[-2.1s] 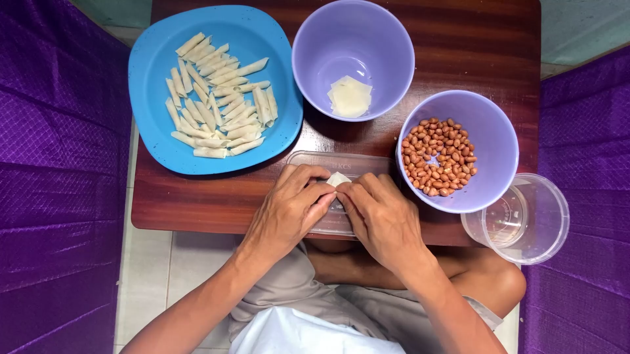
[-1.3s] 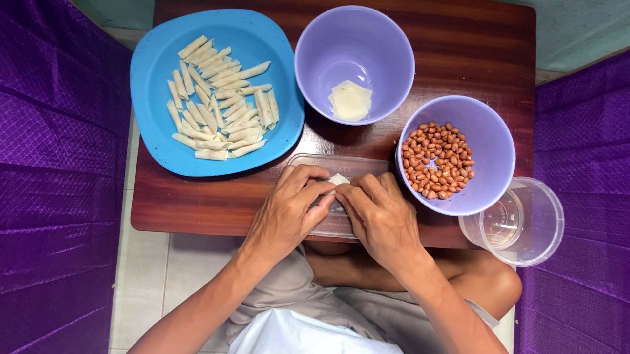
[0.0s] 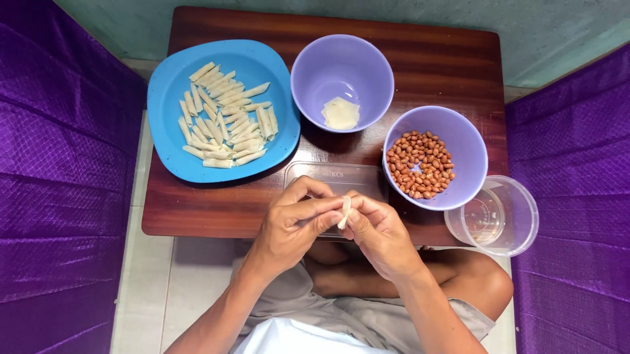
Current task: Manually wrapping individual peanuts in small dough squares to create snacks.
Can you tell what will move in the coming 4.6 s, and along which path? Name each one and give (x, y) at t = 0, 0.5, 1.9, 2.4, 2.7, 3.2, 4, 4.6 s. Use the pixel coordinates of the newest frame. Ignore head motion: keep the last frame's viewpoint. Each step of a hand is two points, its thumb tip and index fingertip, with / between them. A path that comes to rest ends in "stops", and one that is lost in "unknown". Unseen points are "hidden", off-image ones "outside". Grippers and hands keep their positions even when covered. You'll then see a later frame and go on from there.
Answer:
small white dough wrapper: (345, 211) (357, 214) (372, 214) (390, 215) (411, 231) (449, 242) (458, 249) (460, 250)
left hand: (342, 216)/(348, 201) (361, 220)/(356, 214) (377, 228)/(370, 221) (394, 227)/(393, 222) (412, 239)/(413, 234) (449, 248)/(450, 249) (457, 257)/(456, 258) (460, 259)/(460, 258)
right hand: (348, 210)/(340, 224) (362, 226)/(353, 214) (381, 224)/(379, 215) (402, 227)/(401, 220) (514, 243)/(512, 230) (509, 227)/(489, 228) (527, 294)/(477, 248) (512, 290)/(474, 246)

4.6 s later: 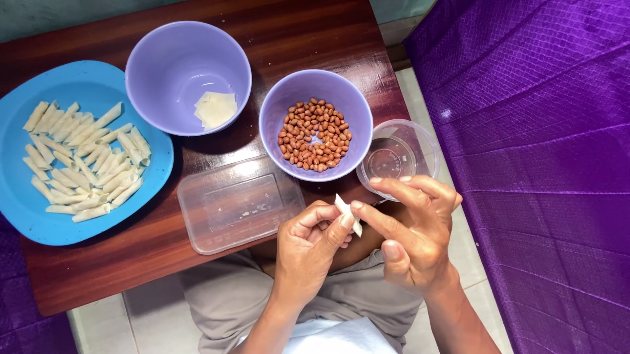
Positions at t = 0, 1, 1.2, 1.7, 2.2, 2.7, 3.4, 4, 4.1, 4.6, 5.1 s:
small white dough wrapper: (348, 214) (342, 213) (339, 213) (335, 214) (334, 221) (322, 220) (261, 231) (130, 193) stops
left hand: (347, 223)/(352, 221) (340, 224)/(344, 222) (340, 224)/(342, 219) (335, 224)/(331, 225) (333, 231)/(329, 225) (319, 233)/(315, 229) (236, 258)/(224, 246) (63, 233)/(53, 243) (36, 225)/(33, 233) (14, 230)/(19, 231) (159, 122)/(161, 121)
right hand: (384, 242)/(354, 206) (365, 226)/(363, 192) (357, 235)/(362, 207) (342, 249)/(367, 240) (368, 245)/(393, 228) (336, 250)/(360, 229) (252, 261)/(255, 194) (85, 214)/(34, 178) (86, 210)/(28, 183) (91, 208)/(70, 197) (187, 170)/(176, 121)

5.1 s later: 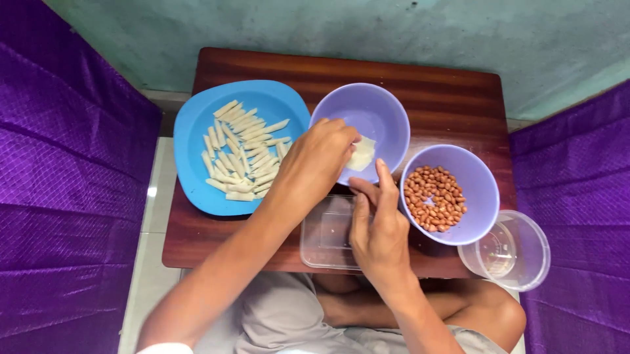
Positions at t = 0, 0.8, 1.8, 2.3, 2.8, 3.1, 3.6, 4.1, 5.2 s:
small white dough wrapper: hidden (365, 154) hidden hidden hidden hidden (372, 282) (369, 248) (377, 238)
left hand: (348, 149)/(350, 149) (355, 156)/(357, 150) (379, 276)/(383, 259) (372, 282)/(372, 269) (371, 282)/(370, 271) (369, 279)/(367, 267) (371, 284)/(356, 262) (354, 242)/(351, 221) (432, 199)/(432, 191)
right hand: (364, 196)/(380, 158) (372, 196)/(398, 156) (383, 274)/(392, 265) (374, 282)/(397, 273) (373, 284)/(399, 277) (371, 283)/(398, 276) (386, 284)/(410, 272) (391, 244)/(397, 231) (461, 222)/(462, 203)

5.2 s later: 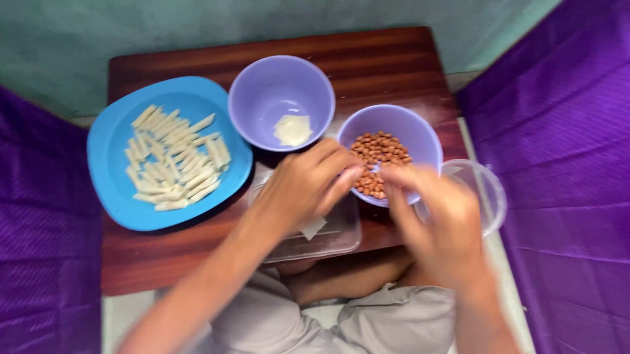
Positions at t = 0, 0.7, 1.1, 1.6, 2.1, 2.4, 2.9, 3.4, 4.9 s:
left hand: (355, 173)/(355, 164) (373, 159)/(349, 175) (376, 160)/(349, 176) (375, 167)/(350, 181) (376, 168)/(351, 184) (371, 172)/(347, 184) (379, 185)/(351, 193) (384, 184)/(351, 191) (364, 166)/(359, 168)
right hand: (389, 192)/(383, 172) (399, 169)/(383, 149) (377, 175)/(370, 155) (391, 151)/(390, 150) (399, 155)/(398, 149) (425, 143)/(401, 134) (430, 146)/(421, 139) (415, 187)/(414, 181) (423, 187)/(419, 187)

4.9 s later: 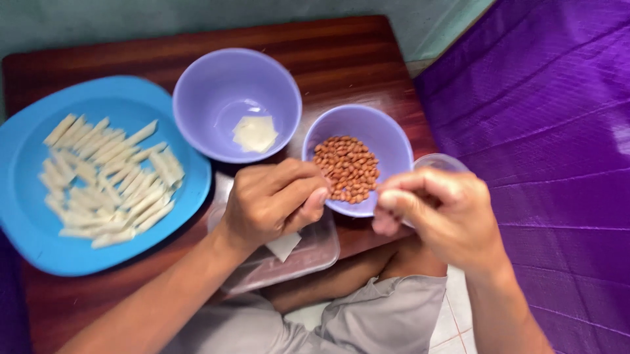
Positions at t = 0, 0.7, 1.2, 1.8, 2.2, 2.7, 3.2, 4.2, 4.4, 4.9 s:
small white dough wrapper: (283, 244) (258, 243) (255, 240) stops
left hand: (323, 186)/(318, 188) (256, 270)/(257, 260) (256, 263)/(256, 260) (252, 261)/(255, 255) (255, 260)/(254, 256) (250, 261)/(254, 254) (252, 259)/(251, 253) (255, 256)/(251, 253) stops
right hand: (386, 197)/(383, 198) (267, 259)/(265, 256) (268, 263)/(258, 251) (267, 256)/(256, 254) (267, 260)/(263, 259) (259, 254)/(255, 252) stops

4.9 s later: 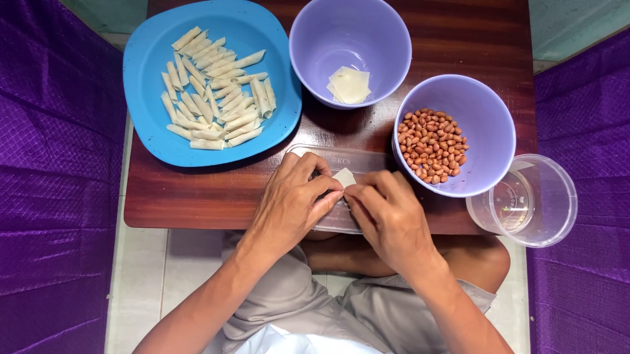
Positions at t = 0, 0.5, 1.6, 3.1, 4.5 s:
small white dough wrapper: (345, 180) (345, 178) (379, 218) (348, 230) (304, 267)
left hand: (341, 193)/(338, 191) (340, 190)/(340, 188) (368, 223)/(377, 201) (350, 249)/(328, 217) (301, 276)/(308, 270)
right hand: (350, 196)/(348, 191) (349, 193)/(346, 188) (387, 220)/(376, 233) (368, 227)/(361, 198) (318, 259)/(327, 257)

